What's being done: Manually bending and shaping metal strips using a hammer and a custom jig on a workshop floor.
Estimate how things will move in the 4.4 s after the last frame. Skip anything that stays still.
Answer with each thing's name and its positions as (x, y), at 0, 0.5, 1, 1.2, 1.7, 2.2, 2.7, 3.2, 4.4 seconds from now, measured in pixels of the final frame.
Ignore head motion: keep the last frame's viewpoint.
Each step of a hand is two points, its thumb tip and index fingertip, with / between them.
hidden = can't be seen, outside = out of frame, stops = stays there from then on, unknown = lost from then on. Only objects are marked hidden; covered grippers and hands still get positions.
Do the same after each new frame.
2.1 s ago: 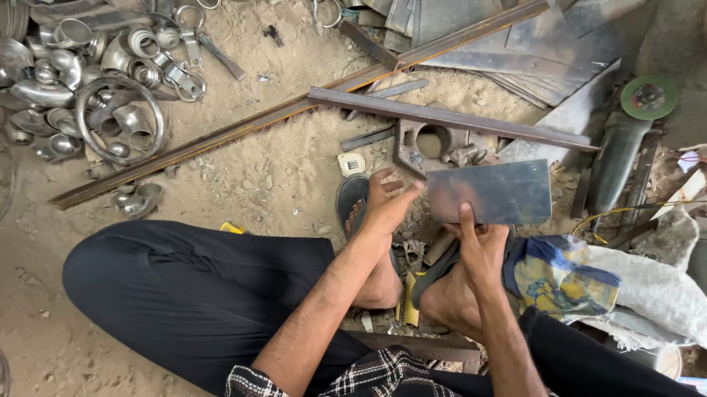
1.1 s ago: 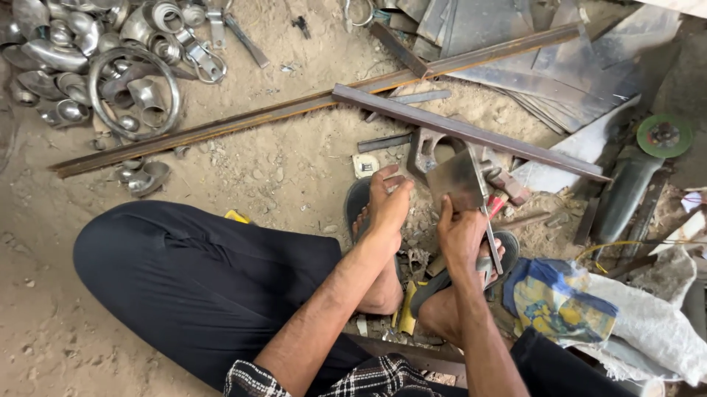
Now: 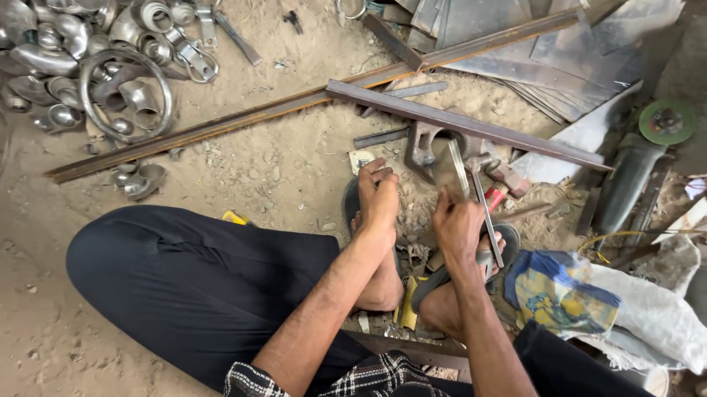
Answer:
small rectangular metal plate: (451, 171) (457, 172) (445, 169) (448, 169) (443, 171) (402, 197) (382, 181) (382, 167) (599, 130)
left hand: (393, 180)/(381, 161) (392, 179)/(382, 162) (393, 181)/(382, 162) (394, 181)/(383, 163) (394, 180)/(382, 162) (369, 173)/(354, 159) (363, 166)/(347, 146) (367, 164)/(351, 142) (392, 178)/(391, 166)
right hand: (442, 189)/(442, 203) (445, 190)/(453, 211) (436, 187)/(442, 194) (439, 188)/(441, 207) (437, 190)/(444, 207) (437, 205)/(421, 181) (409, 206)/(405, 174) (415, 194)/(402, 161) (610, 189)/(608, 182)

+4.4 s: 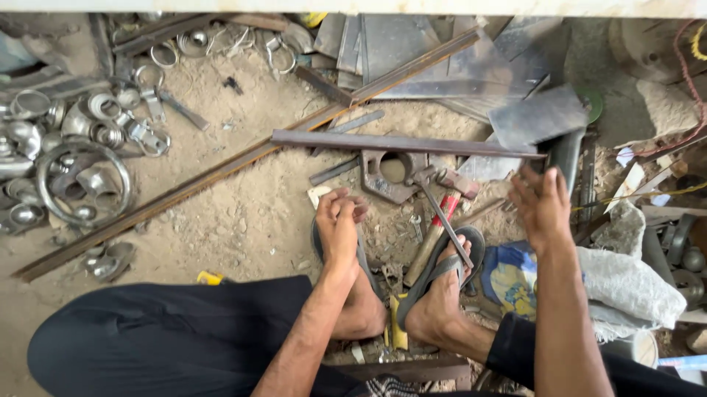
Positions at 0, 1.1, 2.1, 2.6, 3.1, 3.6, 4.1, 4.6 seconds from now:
small rectangular metal plate: (537, 117) (494, 137) stops
steel-handled hammer: (441, 215) (468, 165) (412, 200) (414, 198) (419, 199) (402, 206) stops
left hand: (349, 203)/(347, 191) (357, 205)/(361, 200) (360, 203)/(365, 198) (363, 202)/(367, 197) (369, 205)/(375, 198) (365, 210)/(370, 205) (363, 198)/(367, 193) (364, 197)/(370, 192)
right hand: (551, 171)/(551, 164) (462, 207)/(452, 211) (422, 232)/(429, 235) (423, 229)/(428, 228) (421, 233)/(434, 218) (400, 285)/(400, 301) (427, 246)/(448, 236) (443, 257)/(441, 250)

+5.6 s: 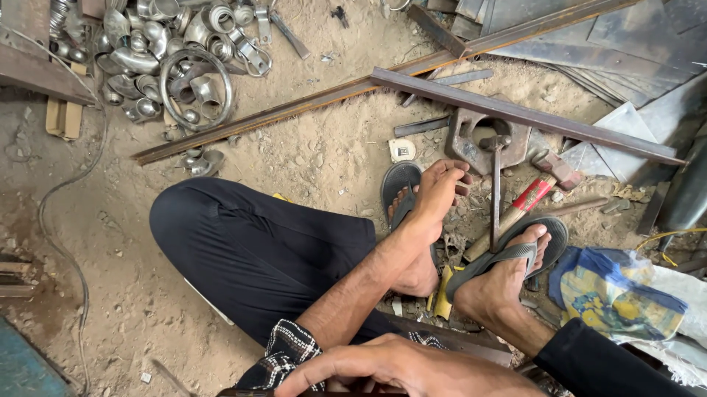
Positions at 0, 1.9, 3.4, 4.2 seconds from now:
right hand: outside/(289, 387) outside/(386, 395) (530, 247)/(535, 239) (496, 213)/(518, 204)

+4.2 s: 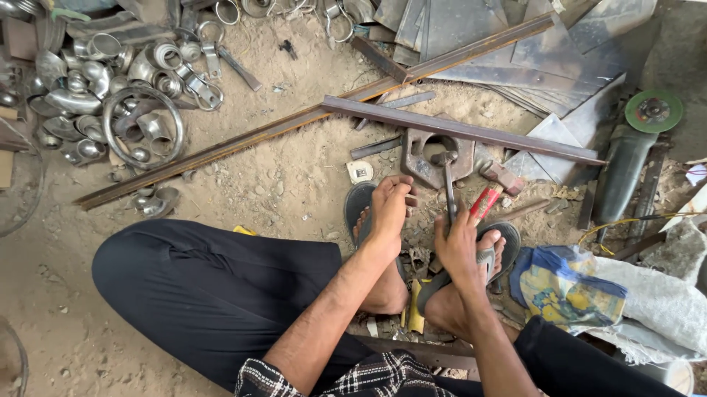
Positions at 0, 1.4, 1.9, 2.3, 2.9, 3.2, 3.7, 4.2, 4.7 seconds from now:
steel-handled hammer: (449, 192) (446, 182) (483, 183) (455, 199) (475, 184) (498, 196) (456, 206) stops
grey angled metal strip: (462, 130) (462, 130) (462, 130) (462, 130) (462, 130) (462, 130) (462, 130) (469, 140) (460, 144)
left hand: (406, 188)/(412, 182) (385, 184)/(389, 176) (376, 186)/(373, 177) (382, 189)/(376, 180) (381, 188)/(376, 178) (386, 183)/(381, 174) (432, 162)/(427, 145) (404, 151)/(407, 129) (395, 154)/(398, 153)
right hand: (441, 216)/(460, 205) (435, 224)/(440, 223) (459, 225)/(462, 221) (442, 230)/(453, 225) (460, 220)/(456, 222) (446, 221)/(456, 217) (460, 247)/(472, 233) (456, 245)/(466, 243) (455, 237)/(464, 232)

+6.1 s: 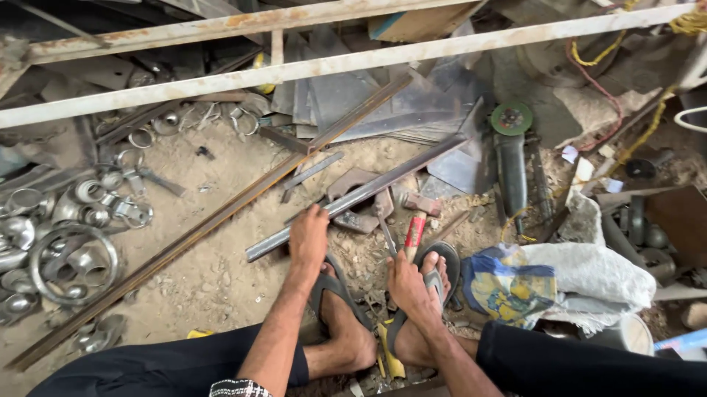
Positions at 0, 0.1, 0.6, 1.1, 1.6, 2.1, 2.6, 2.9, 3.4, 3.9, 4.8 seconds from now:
steel-handled hammer: (387, 234) (387, 232) (393, 214) (403, 236) (395, 234) (397, 224) (385, 237) (382, 236) (437, 190) (411, 195) (383, 221)
grey angled metal strip: (359, 196) (356, 197) (344, 205) (362, 196) (334, 205) (336, 214) (341, 205) (335, 209) (322, 220) (312, 224) (334, 210)
left hand: (328, 222)/(323, 213) (323, 220)/(319, 214) (310, 230)/(306, 226) (337, 218)/(337, 207) (340, 206)/(342, 206) (327, 225)/(331, 221) (322, 223)/(327, 215) (320, 222)/(324, 206) (310, 227)/(314, 226) (306, 228)/(312, 224) (311, 235)/(309, 214)
right hand: (390, 262)/(399, 254) (392, 253)/(400, 252) (399, 239)/(407, 234) (403, 259)/(410, 258) (404, 257)/(414, 262) (396, 242)/(403, 246) (389, 261)/(396, 265) (386, 264)/(395, 264) (418, 218)/(418, 224) (409, 228)/(410, 231) (394, 254)/(400, 249)

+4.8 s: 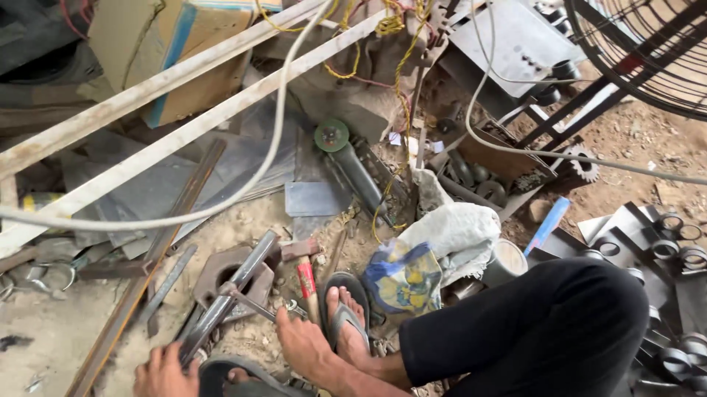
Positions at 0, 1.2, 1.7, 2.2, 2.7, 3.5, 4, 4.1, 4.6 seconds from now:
steel-handled hammer: (255, 307) (287, 286) (290, 280) (295, 274) (292, 267) (287, 247) (269, 277) (262, 256) (267, 288)
grey angled metal strip: (210, 320) (184, 368) (180, 380) (202, 337) (193, 342) (181, 368) (178, 365) (171, 366) (170, 377)
left hand: (197, 363)/(182, 343) (209, 353)/(195, 331) (211, 350)/(195, 335) (207, 343)/(192, 324) (200, 347)/(187, 328) (198, 364)/(182, 345) (190, 363)/(173, 348) (187, 365)/(169, 351) (184, 362)/(164, 348)
right hand: (284, 330)/(287, 321) (302, 313)/(309, 294) (305, 304)/(312, 288) (314, 299)/(318, 293) (306, 290)/(316, 287) (309, 286)/(310, 272) (284, 297)/(298, 298) (274, 286)/(290, 288) (286, 309)/(292, 303)

